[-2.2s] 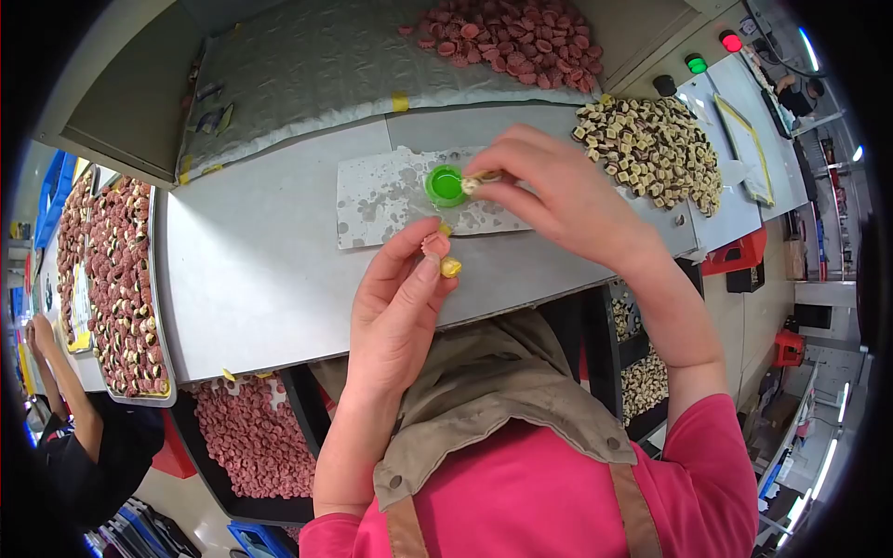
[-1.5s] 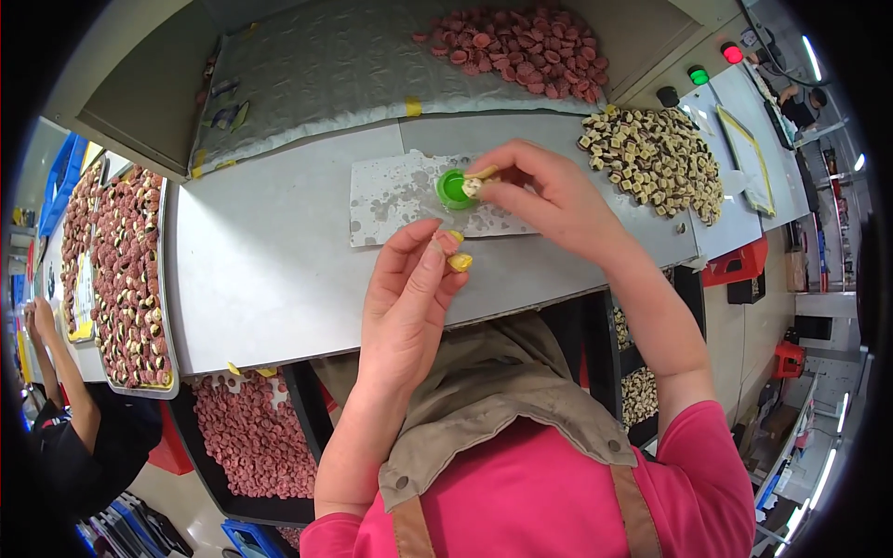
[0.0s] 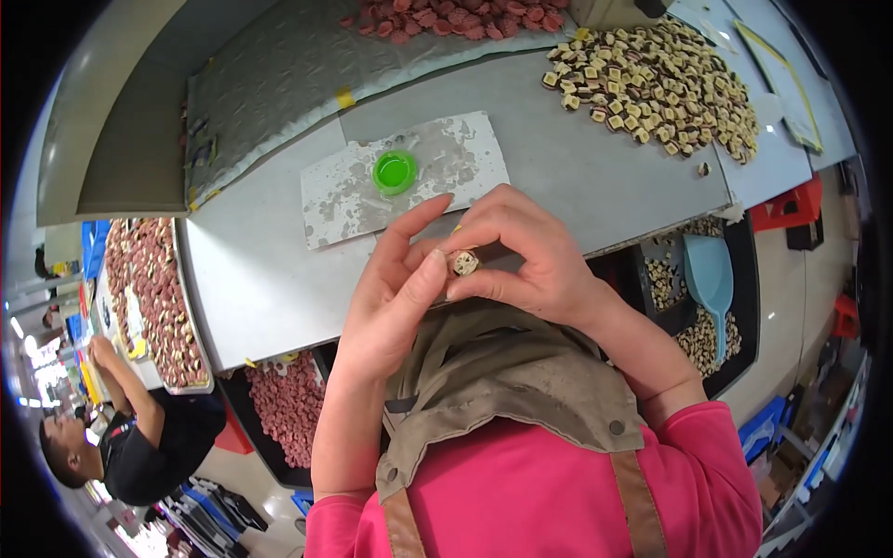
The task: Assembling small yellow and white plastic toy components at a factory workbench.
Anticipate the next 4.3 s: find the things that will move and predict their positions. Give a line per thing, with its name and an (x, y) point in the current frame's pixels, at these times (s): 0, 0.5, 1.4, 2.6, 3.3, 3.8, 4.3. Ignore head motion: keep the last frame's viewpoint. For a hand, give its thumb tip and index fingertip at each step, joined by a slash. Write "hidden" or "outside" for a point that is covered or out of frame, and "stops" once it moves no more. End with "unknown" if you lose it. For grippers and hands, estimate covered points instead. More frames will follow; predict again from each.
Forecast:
translucent glue squeeze bottle: hidden hidden hidden (797, 111) (764, 86) (483, 156) (476, 155)
pink round toy cap: (459, 264) (440, 259) hidden hidden hidden hidden hidden
cream and brown toy piece: (465, 262) (428, 262) hidden hidden hidden hidden hidden
left hand: (444, 255)/(440, 203) (402, 253)/(416, 214) (280, 359)/(275, 333) (326, 263)/(270, 218) (368, 234)/(320, 167) (359, 250)/(311, 182) (358, 253)/(313, 187)
right hand: (455, 297)/(452, 254) (442, 286)/(429, 242) (476, 253)/(463, 250) (818, 111)/(821, 115) (752, 83)/(748, 73) (482, 189)/(487, 145) (474, 185)/(480, 145)

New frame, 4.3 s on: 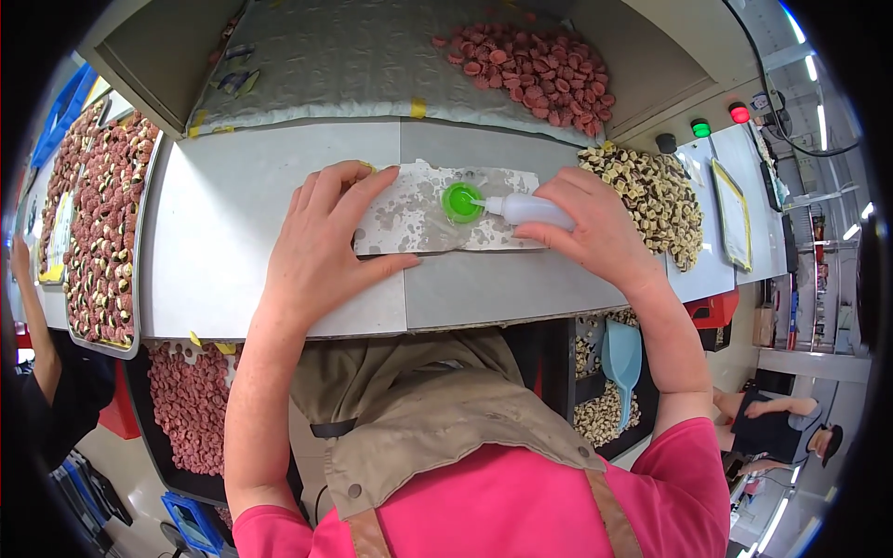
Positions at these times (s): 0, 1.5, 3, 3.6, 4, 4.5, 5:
translucent glue squeeze bottle: (530, 211) (721, 231) stops
pink round toy cap: hidden hidden (388, 224) (407, 239) (410, 234) (407, 236) (409, 242)
cream and brown toy piece: (653, 267) (653, 267) (565, 253) (478, 198) (465, 197) (461, 218) (423, 238)
left hand: (399, 255)/(393, 173) (409, 219)/(397, 144) (390, 229)/(406, 199) (401, 245)/(405, 211) (397, 241)/(406, 211) stops
right hand: (527, 234)/(542, 205) (718, 251)/(719, 247) (575, 265)/(572, 250) (495, 207)/(489, 192) (480, 205)/(474, 187) (483, 227)/(472, 208) (441, 246)/(436, 229)

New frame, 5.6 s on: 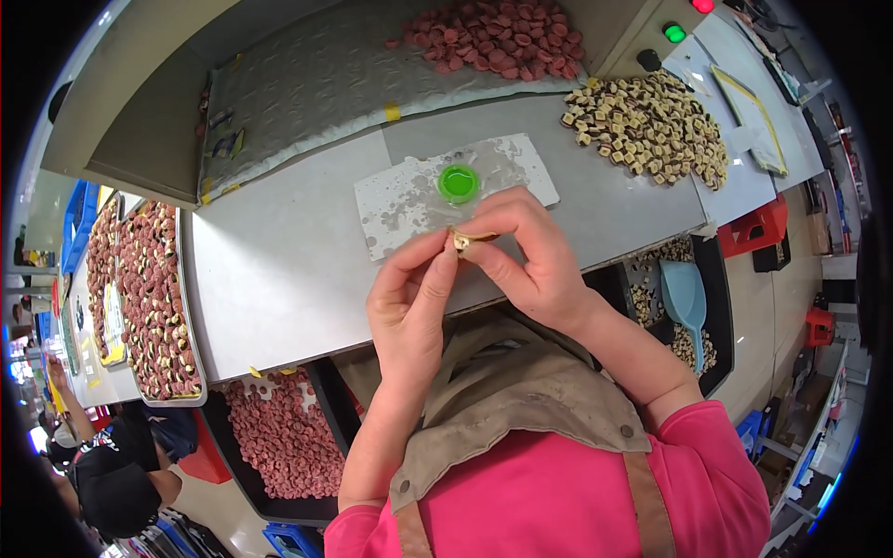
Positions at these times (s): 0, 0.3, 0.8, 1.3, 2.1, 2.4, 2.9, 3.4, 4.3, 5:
pink round toy cap: (458, 247) (509, 262) (503, 271) (388, 259) (206, 246) stops
cream and brown toy piece: (462, 243) (517, 261) (510, 268) (395, 258) (212, 246) stops
pink round toy cap: hidden hidden hidden hidden hidden (322, 191) (428, 253) (424, 250) (435, 244) (445, 244)
cream and brown toy piece: hidden hidden hidden hidden (574, 148) (589, 190) (605, 186) (595, 183) (457, 180) (452, 239)
left hand: (447, 264)/(434, 235) (516, 260)/(484, 207) (530, 248)/(511, 209) (249, 244)/(243, 227) (433, 76)/(422, 66) (342, 179)/(343, 164) (426, 262)/(431, 234) (407, 260)/(415, 228) (408, 261)/(413, 225) (421, 258)/(418, 224)
right hand: (471, 256)/(464, 227) (533, 275)/(523, 231) (542, 271)/(539, 240) (596, 204)/(600, 173) (580, 155)/(579, 136) (600, 199)/(599, 183) (612, 201)/(616, 180) (600, 193)/(594, 172) (464, 185)/(452, 170) (456, 260)/(444, 238)

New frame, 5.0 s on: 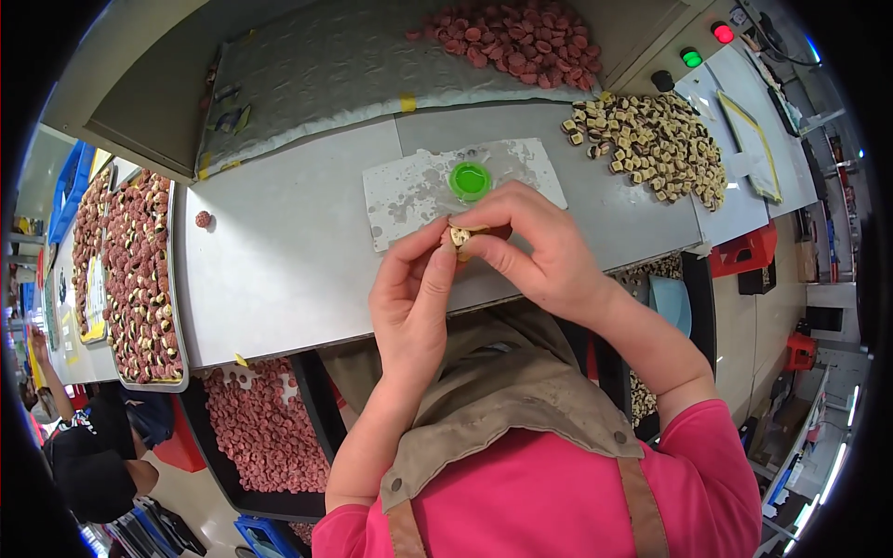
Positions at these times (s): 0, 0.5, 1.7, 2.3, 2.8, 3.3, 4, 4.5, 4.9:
pink round toy cap: (451, 240) (497, 282) (207, 223) stops
cream and brown toy piece: (459, 236) (504, 281) (213, 226) stops
pink round toy cap: hidden hidden hidden hidden (354, 223) (451, 241) (443, 242) (440, 248) (466, 243)
cream and brown toy piece: hidden hidden (592, 150) (615, 176) (593, 186) (593, 189) (469, 180) (451, 241) (471, 238)
left hand: (437, 249)/(434, 216) (497, 269)/(481, 210) (304, 127)/(296, 104) (430, 59)/(417, 51) (370, 222)/(371, 189) (434, 247)/(442, 216) (422, 246)/(430, 216) (427, 247)/(437, 219) (452, 256)/(440, 216)
right hand: (472, 255)/(462, 231) (509, 297)/(503, 258) (610, 173)/(609, 158) (615, 190)/(616, 166) (596, 205)/(591, 181) (599, 199)/(597, 184) (484, 182)/(472, 168) (466, 242)/(451, 224) (479, 260)/(475, 227)

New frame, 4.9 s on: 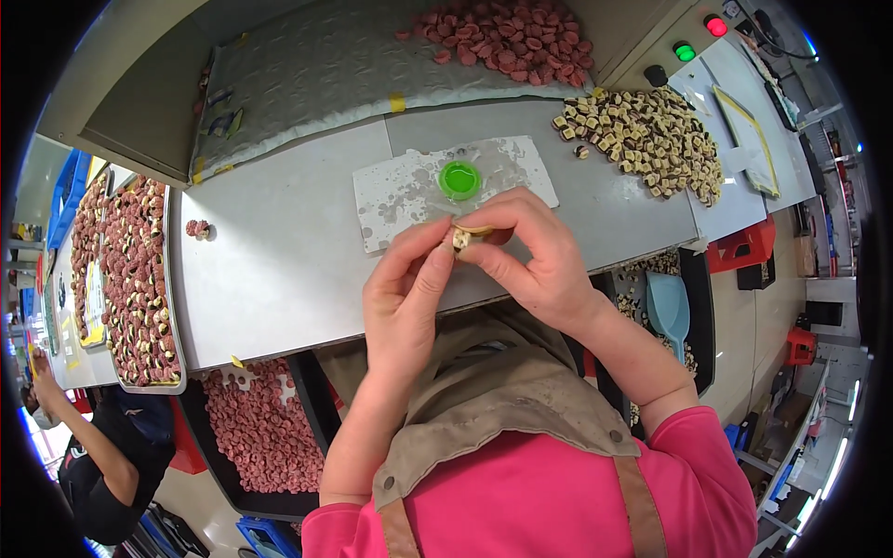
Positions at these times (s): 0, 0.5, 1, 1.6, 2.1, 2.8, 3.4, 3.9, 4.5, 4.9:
pink round toy cap: (456, 243) (486, 271) (476, 263) (468, 266) (360, 245) (211, 221) stops
cream and brown toy piece: (462, 237) (490, 271) (464, 262) (457, 268) (355, 248) (215, 225) stops
pink round toy cap: hidden hidden hidden hidden hidden hidden (367, 242) (413, 239) (418, 242) (423, 248)
cream and brown toy piece: (582, 152) (582, 152) (582, 152) (582, 152) (582, 152) (573, 173) (584, 175) (573, 176) (456, 179) (427, 243)
left hand: (440, 256)/(428, 216) (488, 258)/(474, 209) (492, 243)/(486, 214) (478, 262)/(472, 229) (355, 254)/(354, 232) (435, 56)/(429, 39) (372, 239)/(378, 213) (387, 246)/(397, 215) (399, 251)/(409, 222) (400, 248)/(420, 225)
right hand: (467, 260)/(462, 226) (497, 292)/(493, 250) (498, 282)/(501, 245) (493, 284)/(493, 256) (538, 238)/(529, 222) (584, 184)/(581, 162) (592, 189)/(591, 173) (586, 184)/(581, 170) (473, 184)/(461, 170) (448, 248)/(435, 227)

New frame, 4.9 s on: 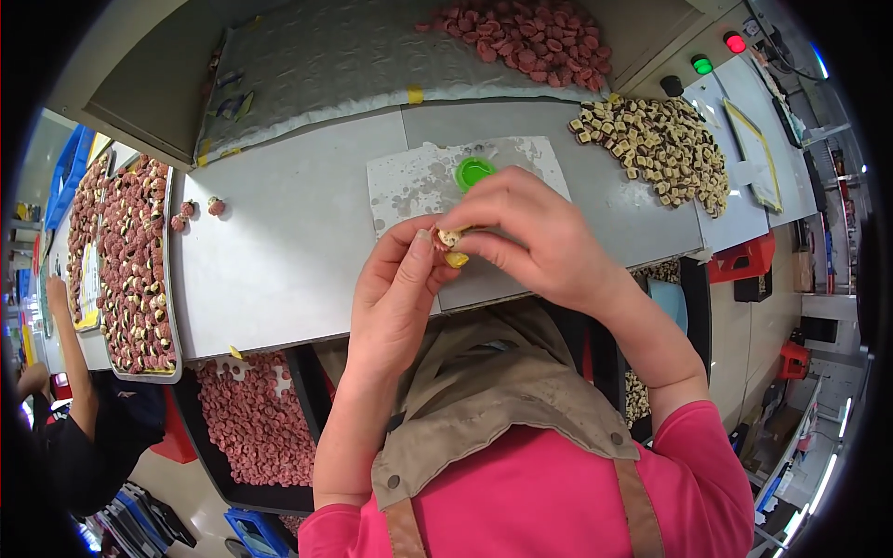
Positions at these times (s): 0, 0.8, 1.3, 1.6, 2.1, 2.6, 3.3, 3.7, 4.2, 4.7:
pink round toy cap: (440, 243) (468, 269) (460, 281) (457, 269) hidden hidden (195, 185) stops
cream and brown toy piece: (448, 237) (482, 266) (477, 276) (462, 266) hidden hidden (200, 188) stops
pink round toy cap: hidden hidden hidden hidden hidden hidden (412, 69) (432, 236) (448, 237) (452, 234)
cream and brown toy piece: hidden hidden hidden hidden hidden (591, 134) (595, 193) (590, 194) (493, 177) (484, 193)
left hand: (418, 242)/(439, 219) (470, 262)/(457, 205) (483, 271)/(468, 214) (487, 250)/(482, 216) (458, 264)/(453, 228) (282, 129)/(276, 109) (422, 72)/(416, 53) (412, 243)/(418, 211) (431, 246)/(438, 213) (431, 240)/(438, 213)
right hand: (468, 244)/(456, 222) (495, 290)/(483, 248) (501, 295)/(492, 256) (502, 285)/(504, 244) (511, 269)/(507, 242) (597, 147)/(596, 130) (596, 210)/(595, 187) (601, 209)/(601, 191) (513, 185)/(505, 168) (501, 203)/(491, 185)

